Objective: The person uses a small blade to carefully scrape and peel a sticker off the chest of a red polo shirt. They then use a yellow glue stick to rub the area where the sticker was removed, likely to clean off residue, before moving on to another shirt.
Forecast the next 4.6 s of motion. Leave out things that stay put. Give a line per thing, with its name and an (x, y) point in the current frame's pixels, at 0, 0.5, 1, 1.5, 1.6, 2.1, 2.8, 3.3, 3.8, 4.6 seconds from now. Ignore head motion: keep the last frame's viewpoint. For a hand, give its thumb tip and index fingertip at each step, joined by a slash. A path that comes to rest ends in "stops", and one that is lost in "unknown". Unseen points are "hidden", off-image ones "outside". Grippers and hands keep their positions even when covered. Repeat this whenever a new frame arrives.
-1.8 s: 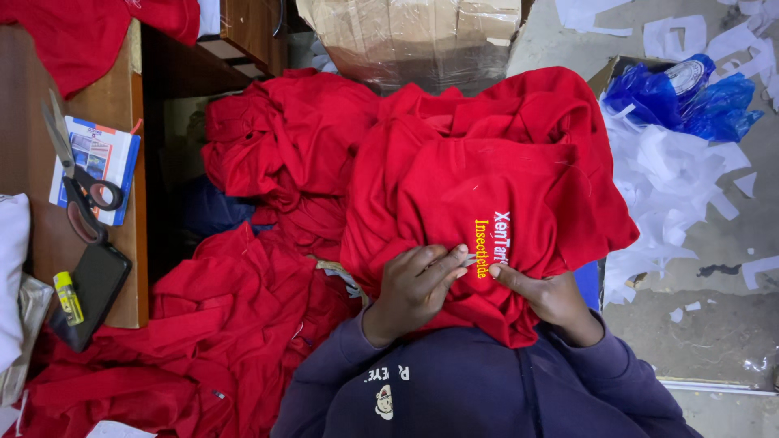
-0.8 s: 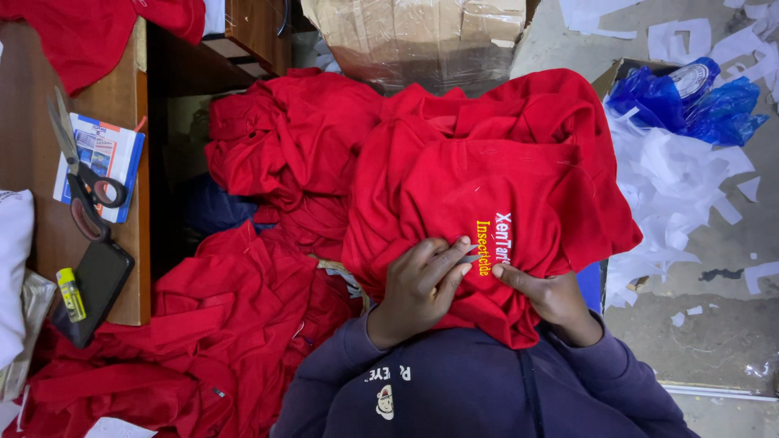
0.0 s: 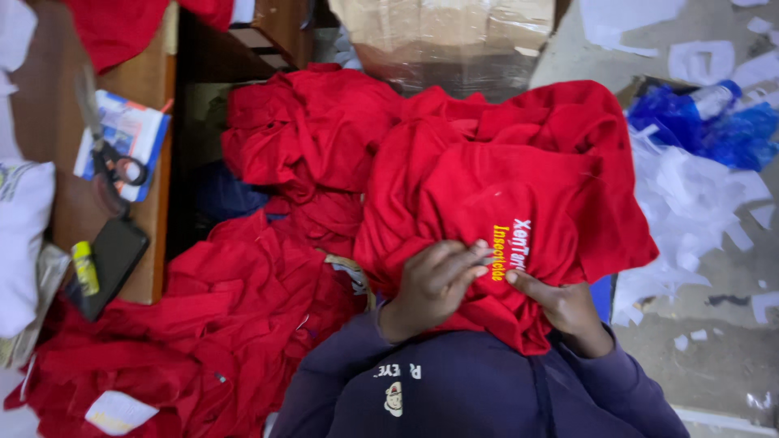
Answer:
pink thread snips: (482, 257) (178, 225) (77, 283) stops
yellow lighter: (85, 268) (85, 268) (86, 245) (180, 211) (374, 246) (445, 213) (486, 250) (484, 246) (477, 244) (465, 252)
red polo shirt: (499, 225) (507, 198) (493, 236) (484, 225) (491, 221) (503, 220) (494, 223) stops
left hand: (486, 266)/(490, 248) (255, 213)/(268, 205) (93, 257)/(91, 257) (214, 253)/(195, 246) (353, 278)/(351, 267) (461, 244)/(448, 205) (487, 225)/(496, 267) (483, 223)/(496, 264) (470, 215)/(496, 257) (463, 224)/(472, 273)
right hand: (503, 278)/(517, 245) (563, 233)/(565, 223) (525, 300)/(529, 247) (517, 269)/(512, 232) (511, 277)/(505, 246) (525, 289)/(514, 242) (536, 282)/(528, 241) (522, 283)/(521, 238) (524, 282)/(521, 238) (530, 285)/(534, 239)

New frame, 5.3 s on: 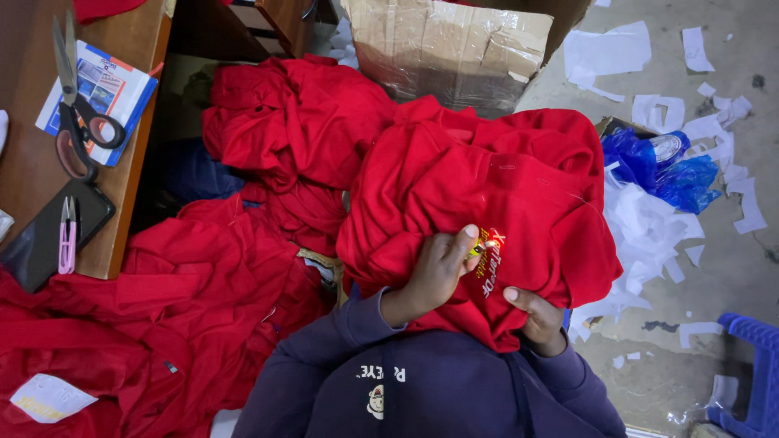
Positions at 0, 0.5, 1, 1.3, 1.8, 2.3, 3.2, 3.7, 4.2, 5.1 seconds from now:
yellow lighter: (475, 248) (478, 256) (477, 260) (479, 263) (483, 268) (483, 262) (484, 249) (483, 238) hidden hidden
red polo shirt: (477, 225) (479, 223) (476, 221) (478, 222) (481, 222) (482, 220) (483, 222) (482, 217) (491, 222) (497, 223)
left hand: (474, 223)/(469, 273) (480, 225)/(473, 271) (481, 229)/(472, 274) (484, 234)/(472, 276) (485, 249)/(464, 281) (491, 264)/(465, 287) (489, 235)/(462, 266) (486, 219)/(459, 253) (487, 236)/(458, 262) (488, 259)/(459, 274)
right hand: (505, 292)/(511, 251) (509, 289)/(516, 247) (511, 287)/(519, 244) (528, 286)/(534, 248) (534, 278)/(533, 246) (536, 277)/(536, 246) (526, 281)/(529, 244) (538, 279)/(537, 240) (545, 278)/(527, 244) (553, 275)/(537, 241)

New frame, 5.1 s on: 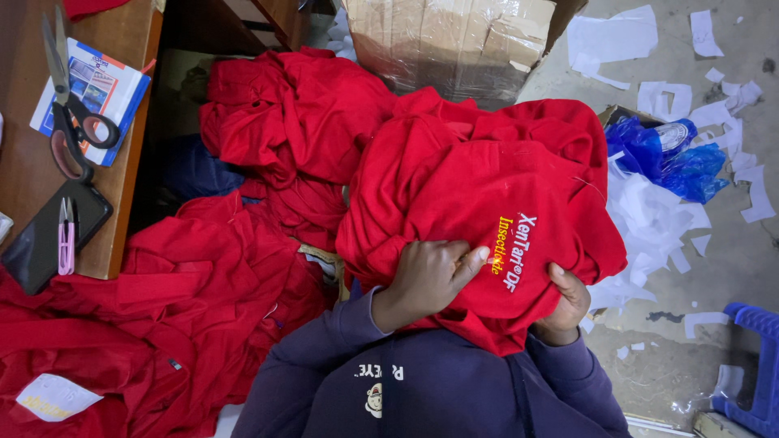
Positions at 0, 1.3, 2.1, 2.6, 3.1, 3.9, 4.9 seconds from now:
pink thread snips: (66, 237) (66, 237) (66, 237) (66, 237) (160, 198) (246, 161) (241, 123)
yellow lighter: hidden (504, 256) (426, 222) (169, 188) (43, 208) stops
red polo shirt: (493, 221) (496, 198) (486, 206) (453, 215) stops
left hand: (487, 256)/(458, 271) (497, 246)/(506, 237) (442, 236)/(437, 195) (179, 195)/(143, 183) (49, 212)/(8, 212) (246, 167)/(244, 163) (258, 109)/(261, 120)
right hand: (554, 269)/(538, 235) (518, 245)/(489, 239) (534, 249)/(507, 238) unknown

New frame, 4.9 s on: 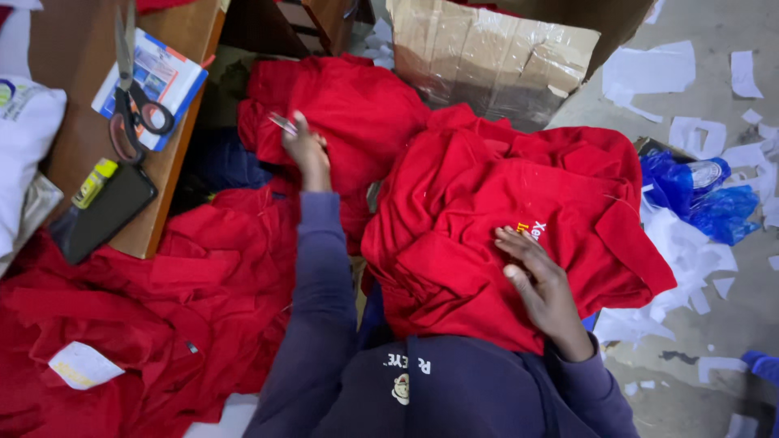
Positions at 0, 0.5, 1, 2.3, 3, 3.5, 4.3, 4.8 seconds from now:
pink thread snips: (285, 124) (503, 306) (344, 270) hidden (526, 261) (546, 262) (550, 260) (556, 255)
red polo shirt: (347, 116) (474, 179) (496, 211) (486, 217) (511, 217) stops
left hand: (300, 111)/(301, 122) (503, 314)/(513, 305) (369, 280)/(370, 275) (513, 324)/(520, 306) (517, 271)/(523, 229) (521, 276)/(532, 250) (525, 272)/(538, 250) (522, 267)/(537, 249)
right hand: (507, 266)/(495, 245) (556, 239)/(550, 211) (543, 355)/(523, 344) (631, 263)/(565, 269) (552, 250)/(539, 240) (551, 253)/(550, 238) (547, 257)/(543, 242) (545, 257)/(539, 243)

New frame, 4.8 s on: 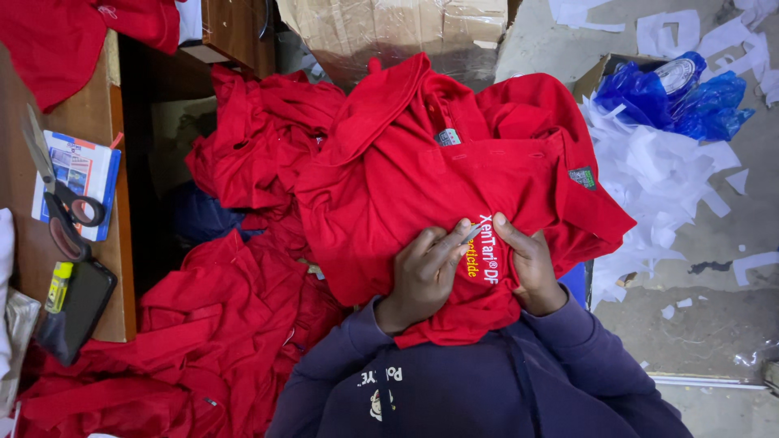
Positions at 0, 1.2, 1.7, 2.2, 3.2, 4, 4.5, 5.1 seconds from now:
pink thread snips: (469, 236) (476, 247) (482, 255) (478, 255) (477, 252) (480, 256) (472, 262) (457, 248)
left hand: (464, 247)/(470, 226) (477, 263)/(479, 235) (481, 269)/(483, 243) (480, 268)/(482, 241) (472, 263)/(480, 242) (481, 269)/(484, 242) (474, 270)/(477, 242) (466, 261)/(473, 235)
right hand: (497, 224)/(491, 211) (505, 222)/(501, 207) (498, 225)/(502, 194) (501, 224)/(502, 201) (501, 225)/(498, 204) (503, 228)/(501, 212) (500, 224)/(498, 204) (498, 227)/(497, 212)

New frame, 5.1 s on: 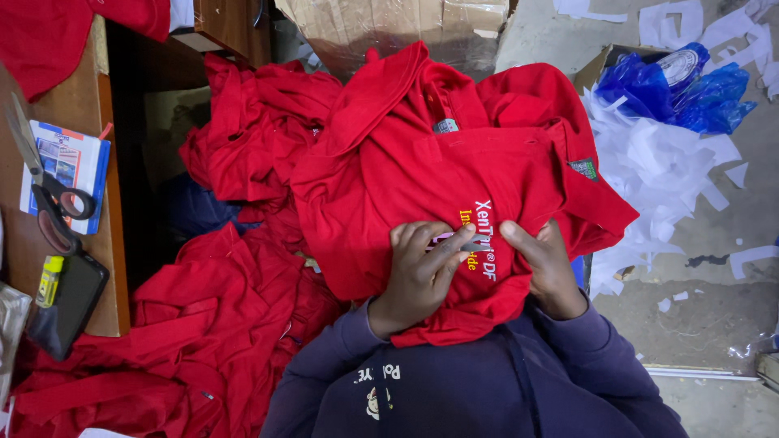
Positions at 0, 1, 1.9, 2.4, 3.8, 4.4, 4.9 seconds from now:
pink thread snips: (455, 242) (459, 239) (454, 234) (457, 234) (453, 297) (473, 301) (467, 266)
left hand: (463, 255)/(471, 229) (461, 251)/(470, 229) (458, 243)/(468, 229) (459, 243)/(470, 228) (485, 288)/(483, 279) (484, 306)/(500, 276) (469, 280)/(475, 247)
right hand: (497, 220)/(495, 205) (495, 219)/(497, 202) (493, 218)/(494, 196) (491, 218)/(493, 198) (505, 233)/(505, 220) (506, 221)/(495, 227) (490, 235)/(487, 227)

